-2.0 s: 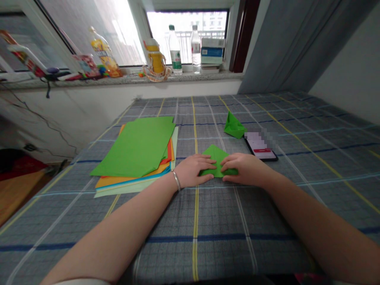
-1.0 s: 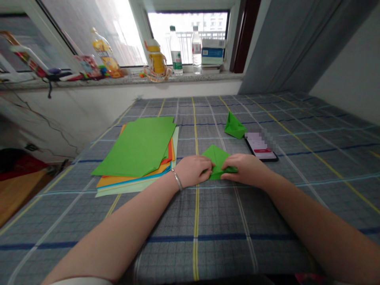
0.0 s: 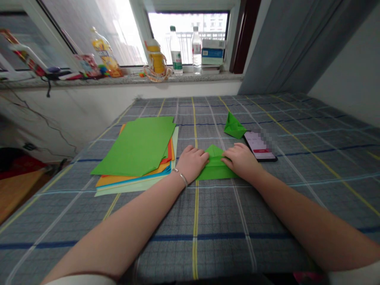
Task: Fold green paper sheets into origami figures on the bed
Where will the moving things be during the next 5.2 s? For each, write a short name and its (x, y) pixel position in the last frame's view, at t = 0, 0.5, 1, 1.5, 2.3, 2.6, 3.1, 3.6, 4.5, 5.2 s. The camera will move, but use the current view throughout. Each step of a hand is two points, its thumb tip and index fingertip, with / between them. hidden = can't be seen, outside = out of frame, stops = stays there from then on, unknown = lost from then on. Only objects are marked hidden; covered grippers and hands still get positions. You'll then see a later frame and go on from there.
left hand: (208, 160)/(205, 160) (207, 159)/(207, 156) (213, 161)/(214, 157) (218, 178)/(225, 164) (219, 179)/(224, 159) (218, 178)/(226, 165) (218, 178)/(226, 166) (218, 178)/(226, 166) (211, 172)/(212, 170) (189, 170)/(188, 172)
right hand: (222, 160)/(224, 159) (221, 159)/(224, 157) (221, 159)/(224, 156) (238, 149)/(232, 148) (228, 168)/(225, 170) (235, 166)/(235, 171) (246, 165)/(248, 170) (256, 165)/(256, 169) (221, 165)/(224, 165) (232, 165)/(240, 165)

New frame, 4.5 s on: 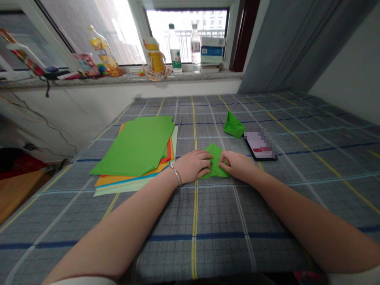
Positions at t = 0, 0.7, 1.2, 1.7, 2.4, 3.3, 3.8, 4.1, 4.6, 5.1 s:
green folded paper sheet: (216, 162) (215, 163) (215, 164) (218, 163) (220, 164) (221, 148) (220, 140) (219, 141) (220, 145) (214, 146)
left hand: (210, 171)/(211, 169) (187, 170)/(187, 171) (191, 166)/(185, 169) (205, 164)/(204, 161) (209, 167)/(213, 165) (218, 174)/(219, 150) (216, 175)/(223, 153) (210, 165)/(219, 155) (201, 158)/(213, 156) (196, 145)/(200, 143)
right hand: (220, 164)/(223, 164) (231, 164)/(239, 164) (245, 163)/(245, 165) (235, 152)/(232, 149) (228, 160)/(225, 148) (228, 149)/(227, 144) (219, 156)/(214, 150) (216, 160)/(214, 150) (225, 155)/(237, 129) (233, 146)/(231, 144)

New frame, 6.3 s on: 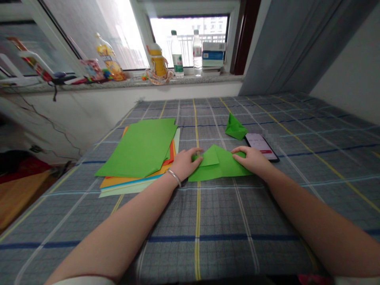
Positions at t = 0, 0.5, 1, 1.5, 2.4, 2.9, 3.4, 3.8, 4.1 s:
left hand: (202, 158)/(202, 151) (204, 161)/(206, 155) (205, 164)/(209, 159) (217, 185)/(217, 169) (214, 173)/(211, 172) (206, 163)/(204, 162) stops
right hand: (234, 156)/(232, 154) (225, 167)/(218, 161) (222, 172)/(215, 162) (225, 181)/(219, 168) (228, 172)/(227, 173) (230, 161)/(231, 161) (227, 161)/(229, 158) (226, 159)/(222, 159) (218, 168)/(219, 165)

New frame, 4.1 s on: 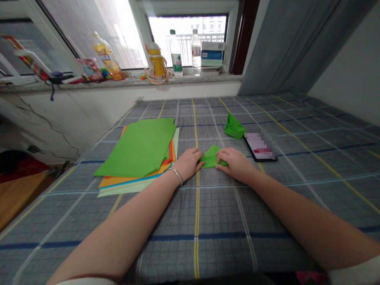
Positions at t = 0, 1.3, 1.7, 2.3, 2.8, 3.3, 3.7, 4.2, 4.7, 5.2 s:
left hand: (204, 162)/(201, 160) (193, 163)/(197, 156) (210, 171)/(217, 170) (217, 180)/(222, 165) (219, 183)/(224, 166) (219, 183)/(223, 169) (218, 182)/(219, 171) (216, 182)/(217, 172) stops
right hand: (217, 167)/(218, 164) (217, 166)/(219, 164) (220, 164)/(219, 162) (231, 157)/(229, 153) (240, 155)/(236, 156) (229, 167)/(228, 169) (235, 165)/(235, 169) (247, 163)/(244, 169) (252, 161)/(250, 165) (222, 164)/(225, 162)

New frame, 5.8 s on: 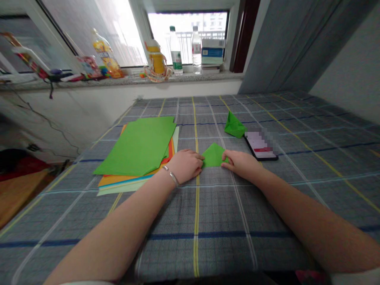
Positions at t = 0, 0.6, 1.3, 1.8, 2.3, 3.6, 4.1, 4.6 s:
right hand: (222, 165)/(224, 161) (226, 164)/(226, 158) (227, 166)/(226, 165) (233, 171)/(225, 171) (245, 172)/(241, 162) (236, 159)/(235, 159) (237, 163)/(238, 164) (235, 164)/(239, 164)

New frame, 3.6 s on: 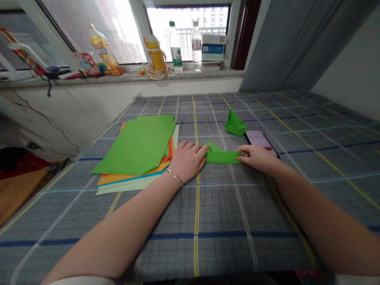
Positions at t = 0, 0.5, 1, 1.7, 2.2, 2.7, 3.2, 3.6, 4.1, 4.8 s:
left hand: (206, 159)/(207, 149) (210, 160)/(205, 155) (210, 159)/(208, 155) (215, 164)/(224, 163) (213, 161)/(219, 157) (201, 162)/(195, 150) (194, 161)/(191, 153) (196, 155)/(197, 155) (202, 162)/(203, 161) (212, 167)/(210, 161)
right hand: (237, 158)/(236, 158) (238, 162)/(239, 162) (236, 163)/(240, 163) (238, 161)/(239, 159) (228, 161)/(226, 161) (229, 160)/(228, 155) (227, 162)/(227, 152) (234, 146)/(232, 145) (238, 153)/(229, 154) (221, 171)/(219, 161)

